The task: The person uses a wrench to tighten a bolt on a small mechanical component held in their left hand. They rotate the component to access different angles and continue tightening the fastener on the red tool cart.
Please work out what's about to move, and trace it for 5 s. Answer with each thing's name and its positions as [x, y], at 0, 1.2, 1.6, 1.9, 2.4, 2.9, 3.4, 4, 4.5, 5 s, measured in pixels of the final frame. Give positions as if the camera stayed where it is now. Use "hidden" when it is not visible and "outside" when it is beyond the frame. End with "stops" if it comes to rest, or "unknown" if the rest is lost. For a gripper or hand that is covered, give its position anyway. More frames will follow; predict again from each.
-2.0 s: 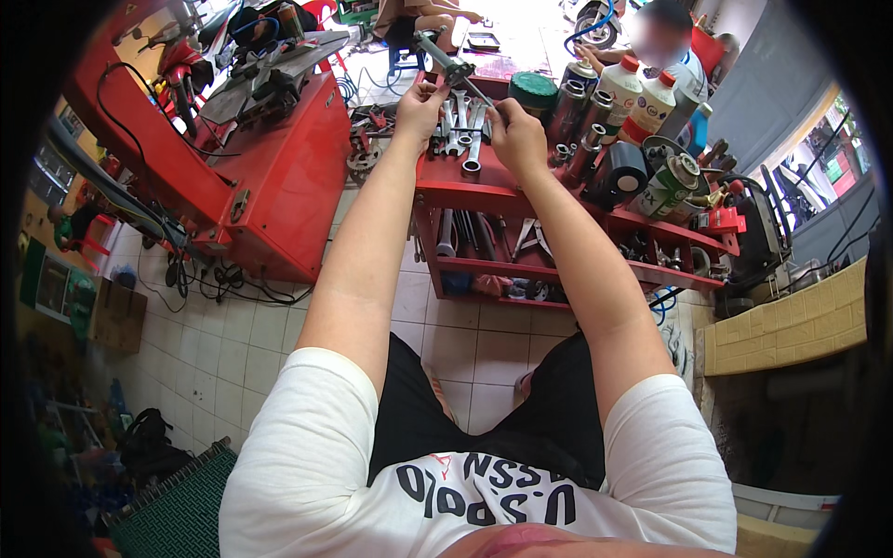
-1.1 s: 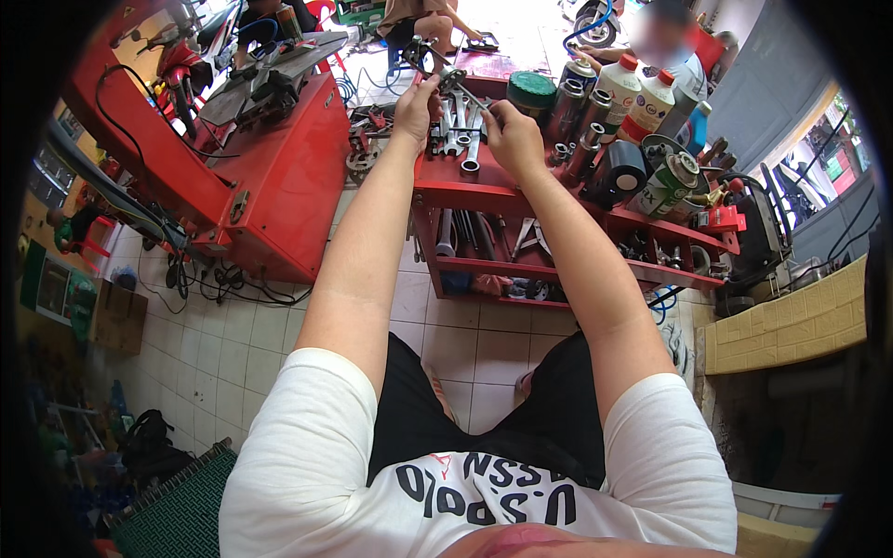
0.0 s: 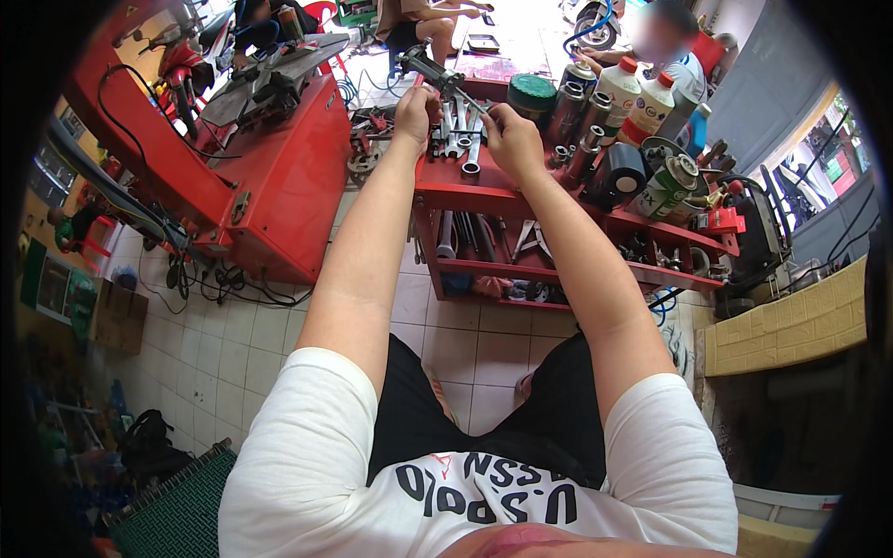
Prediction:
metal puller tool with threaded rod: [444, 80] [446, 79] [453, 76] [449, 76] [452, 78] [456, 74] [462, 72] [456, 76] stops

